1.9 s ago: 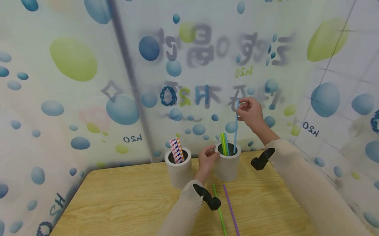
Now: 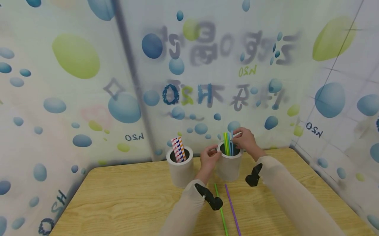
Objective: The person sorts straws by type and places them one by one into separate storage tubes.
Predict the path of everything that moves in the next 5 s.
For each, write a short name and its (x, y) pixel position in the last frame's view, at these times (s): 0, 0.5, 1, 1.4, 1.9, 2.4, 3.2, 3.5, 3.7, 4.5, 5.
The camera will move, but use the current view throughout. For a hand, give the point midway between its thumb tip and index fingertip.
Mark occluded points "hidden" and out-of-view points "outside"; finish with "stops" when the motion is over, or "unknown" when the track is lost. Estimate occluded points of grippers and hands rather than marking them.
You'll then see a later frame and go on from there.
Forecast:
right hand: (230, 136) (229, 138) (229, 138) (230, 139) (234, 143) (238, 152) (235, 177) (229, 185) (228, 189) (224, 191) (224, 192)

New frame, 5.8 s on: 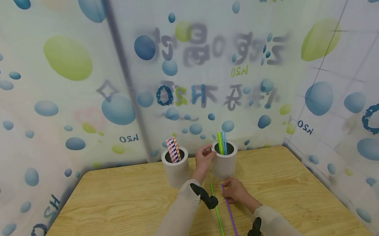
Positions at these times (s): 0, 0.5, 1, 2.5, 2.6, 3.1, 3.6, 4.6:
purple plastic straw: (230, 210) (232, 211) (234, 207) (234, 166) (234, 162) (233, 146) (232, 133) (233, 137)
right hand: (220, 191) (221, 191) (221, 184) (229, 144) (230, 141) (230, 125) (232, 112) (230, 124)

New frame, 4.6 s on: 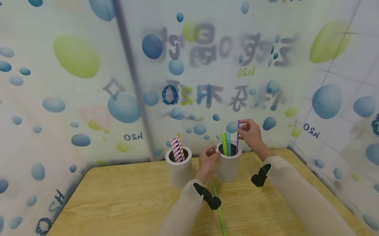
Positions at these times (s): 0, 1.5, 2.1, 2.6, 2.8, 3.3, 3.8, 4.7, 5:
purple plastic straw: (238, 138) (232, 144) stops
right hand: (236, 125) (230, 138) (231, 139) (234, 146) (235, 150) (237, 164) (230, 173) (216, 185) (214, 187)

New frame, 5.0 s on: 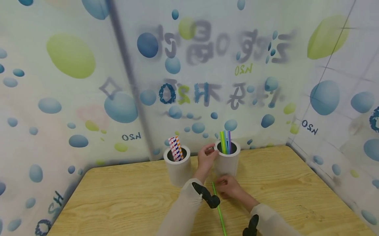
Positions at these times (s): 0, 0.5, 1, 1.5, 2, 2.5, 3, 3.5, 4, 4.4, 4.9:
green plastic straw: (220, 210) (220, 210) (220, 210) (223, 210) (223, 210) (223, 210) (226, 209) (231, 203) (234, 194) (237, 186) (238, 169)
right hand: (213, 186) (212, 188) (211, 189) (211, 189) (212, 190) (213, 192) (215, 190) (218, 179) (226, 170) (231, 161) (233, 145)

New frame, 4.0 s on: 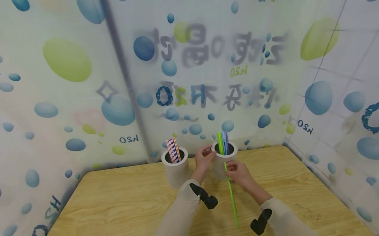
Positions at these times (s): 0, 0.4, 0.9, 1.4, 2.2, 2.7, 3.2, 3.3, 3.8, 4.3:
green plastic straw: (232, 195) (234, 186) (235, 170) (233, 150) (228, 128) (230, 134) (230, 140) (230, 141) stops
right hand: (223, 170) (228, 161) (230, 146) (229, 128) (223, 110) (226, 118) (227, 129) (227, 131) (227, 136) (227, 138)

